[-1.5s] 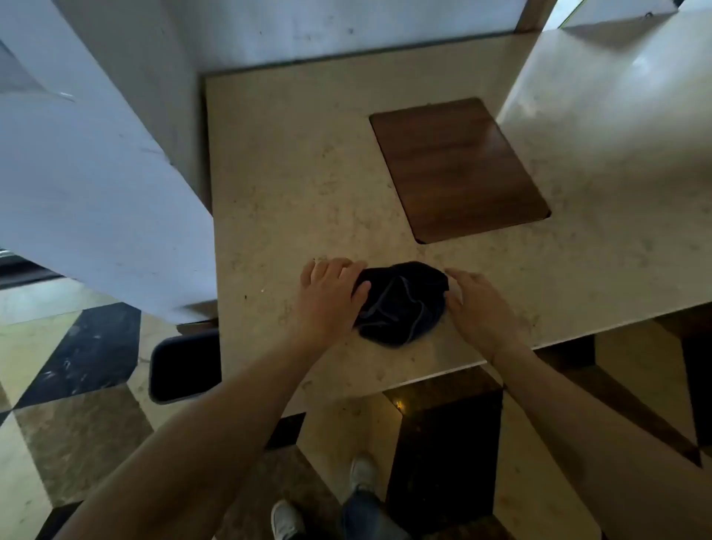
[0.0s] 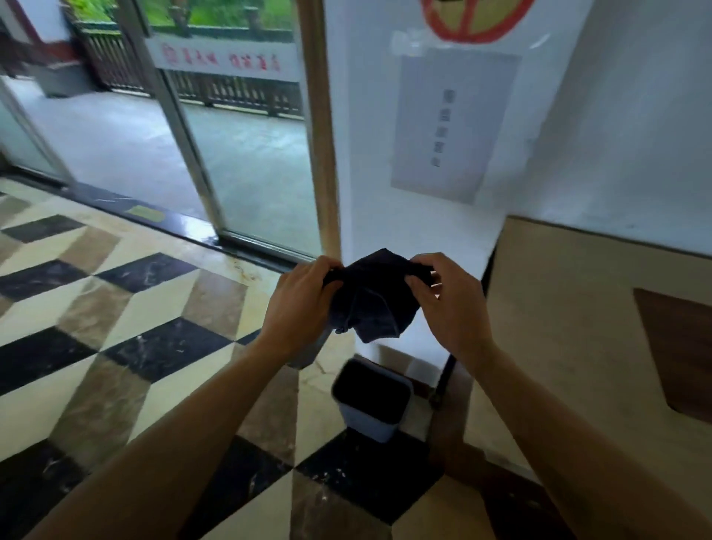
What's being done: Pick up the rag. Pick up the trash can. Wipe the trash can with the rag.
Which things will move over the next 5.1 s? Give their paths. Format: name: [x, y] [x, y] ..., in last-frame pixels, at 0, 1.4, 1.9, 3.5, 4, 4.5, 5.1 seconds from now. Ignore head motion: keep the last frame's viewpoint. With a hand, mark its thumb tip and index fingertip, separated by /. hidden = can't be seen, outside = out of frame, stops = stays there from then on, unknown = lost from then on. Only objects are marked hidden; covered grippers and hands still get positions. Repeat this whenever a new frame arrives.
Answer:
dark blue rag: [378, 293] [350, 216] [358, 263] hidden hidden [362, 434] [358, 397]
gray plastic trash can: [373, 397] [373, 397] [373, 397] [361, 401] [357, 397] [348, 398] [353, 403]
left hand: [329, 280]/[332, 270] [328, 198]/[337, 196] [345, 245]/[353, 243] [355, 406]/[362, 398] [356, 387]/[352, 383] [349, 384]/[346, 387] [345, 382]/[338, 386]
right hand: [405, 278]/[404, 267] [374, 207]/[379, 200] [379, 262]/[386, 258] unknown

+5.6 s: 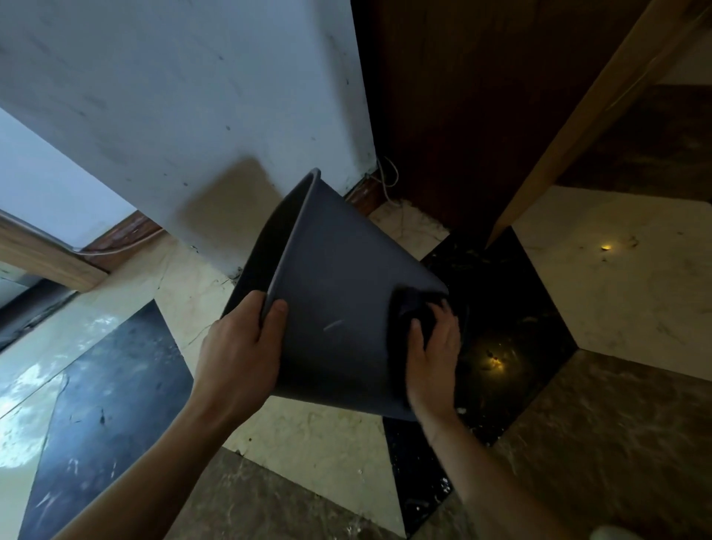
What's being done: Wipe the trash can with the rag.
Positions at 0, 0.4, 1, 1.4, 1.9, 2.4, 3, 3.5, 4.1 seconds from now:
dark blue rag: [417, 323] [362, 267] [431, 305] [441, 323] [481, 323] [468, 300] [401, 276] [443, 303] [449, 288]
gray plastic trash can: [336, 306] [333, 314] [322, 315] [359, 308] [369, 300] [397, 316] [420, 305] [387, 307] [372, 315]
left hand: [284, 297]/[288, 321] [305, 323]/[296, 353] [321, 219]/[315, 234] [352, 168]/[345, 196] [297, 244]/[313, 264] [295, 239]/[314, 252] [301, 244]/[323, 266] [288, 253]/[308, 271] [255, 270]/[286, 283]
right hand: [407, 324]/[419, 304] [343, 271]/[352, 240] [433, 290]/[448, 283] [463, 297]/[472, 295] [512, 308]/[517, 300] [484, 270]/[474, 251] [400, 270]/[408, 234] [433, 281]/[438, 251] [443, 257]/[440, 256]

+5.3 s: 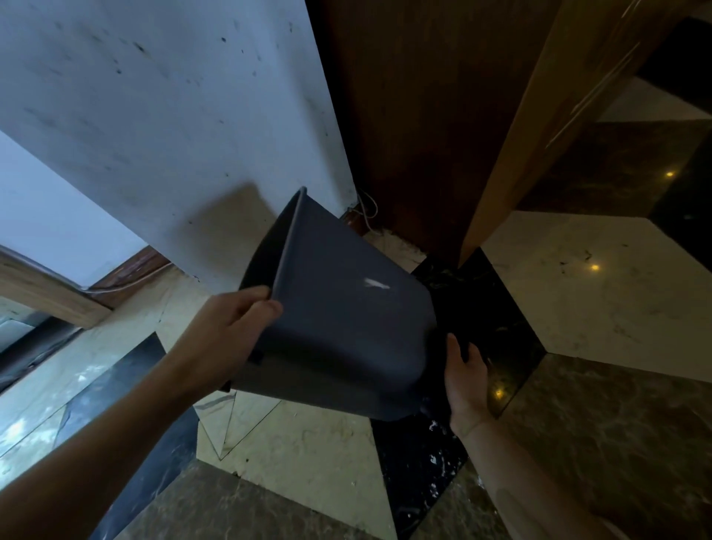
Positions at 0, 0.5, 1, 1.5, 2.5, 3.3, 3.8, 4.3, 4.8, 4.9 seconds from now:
dark blue rag: [445, 373] [441, 380] [390, 323] [347, 305] [354, 294] [420, 368] [426, 367] [445, 361] [455, 325] [444, 315]
gray plastic trash can: [334, 317] [331, 339] [324, 326] [325, 325] [315, 332] [306, 346] [318, 324] [319, 329] [327, 326] [331, 325]
left hand: [277, 296]/[286, 321] [286, 286]/[297, 305] [313, 311]/[314, 331] [283, 325]/[286, 347] [262, 331]/[269, 352] [263, 230]/[273, 256] [286, 198]/[288, 227] [248, 294]/[270, 302] [254, 266]/[278, 281] [258, 270]/[282, 287]
right hand: [451, 334]/[452, 334] [447, 351]/[448, 343] [388, 294]/[382, 278] [330, 305]/[337, 275] [344, 288]/[348, 269] [425, 333]/[433, 331] [444, 331]/[446, 328] [465, 324]/[473, 319] [482, 294]/[485, 281] [463, 284]/[460, 269]

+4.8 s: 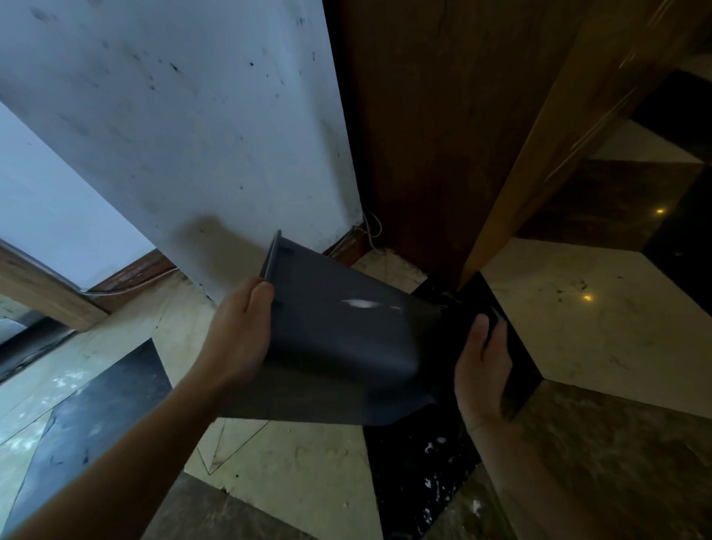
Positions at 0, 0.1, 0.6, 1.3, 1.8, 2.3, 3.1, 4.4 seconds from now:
dark blue rag: [456, 345] [446, 335] [364, 311] [444, 336] [362, 311] [450, 356] [444, 386] [448, 328]
gray plastic trash can: [334, 340] [339, 339] [342, 342] [351, 328] [349, 330] [342, 339] [335, 333] [324, 337]
left hand: [267, 277]/[288, 293] [271, 281]/[292, 299] [321, 299]/[336, 319] [290, 298]/[308, 320] [275, 299]/[293, 318] [267, 301]/[280, 322] [299, 231]/[293, 264] [314, 293]/[293, 306]
right hand: [484, 316]/[487, 304] [466, 305]/[463, 291] [373, 279]/[359, 257] [441, 310]/[446, 299] [350, 309]/[354, 276] [454, 331]/[458, 335] [454, 353]/[460, 350] [433, 259]/[441, 270]

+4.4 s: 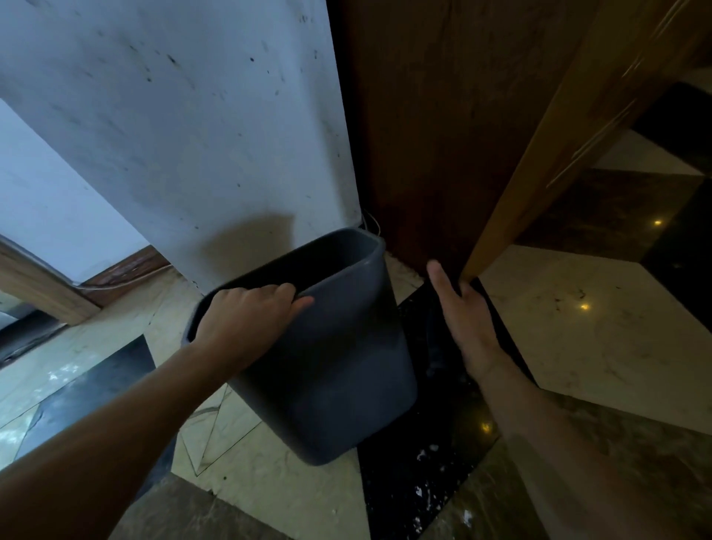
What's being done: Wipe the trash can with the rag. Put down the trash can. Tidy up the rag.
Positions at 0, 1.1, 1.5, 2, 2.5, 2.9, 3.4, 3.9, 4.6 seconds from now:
dark blue rag: [445, 334] [445, 309] [449, 304] [455, 174] hidden hidden hidden hidden hidden
gray plastic trash can: [317, 340] [313, 316] [325, 318] [322, 300] stops
left hand: [309, 295]/[287, 307] [204, 337]/[212, 339] [220, 342]/[227, 342] [279, 195]/[272, 189] unknown
right hand: [431, 264]/[439, 275] [403, 274]/[410, 263] [411, 268]/[419, 259] [479, 50]/[485, 88] unknown

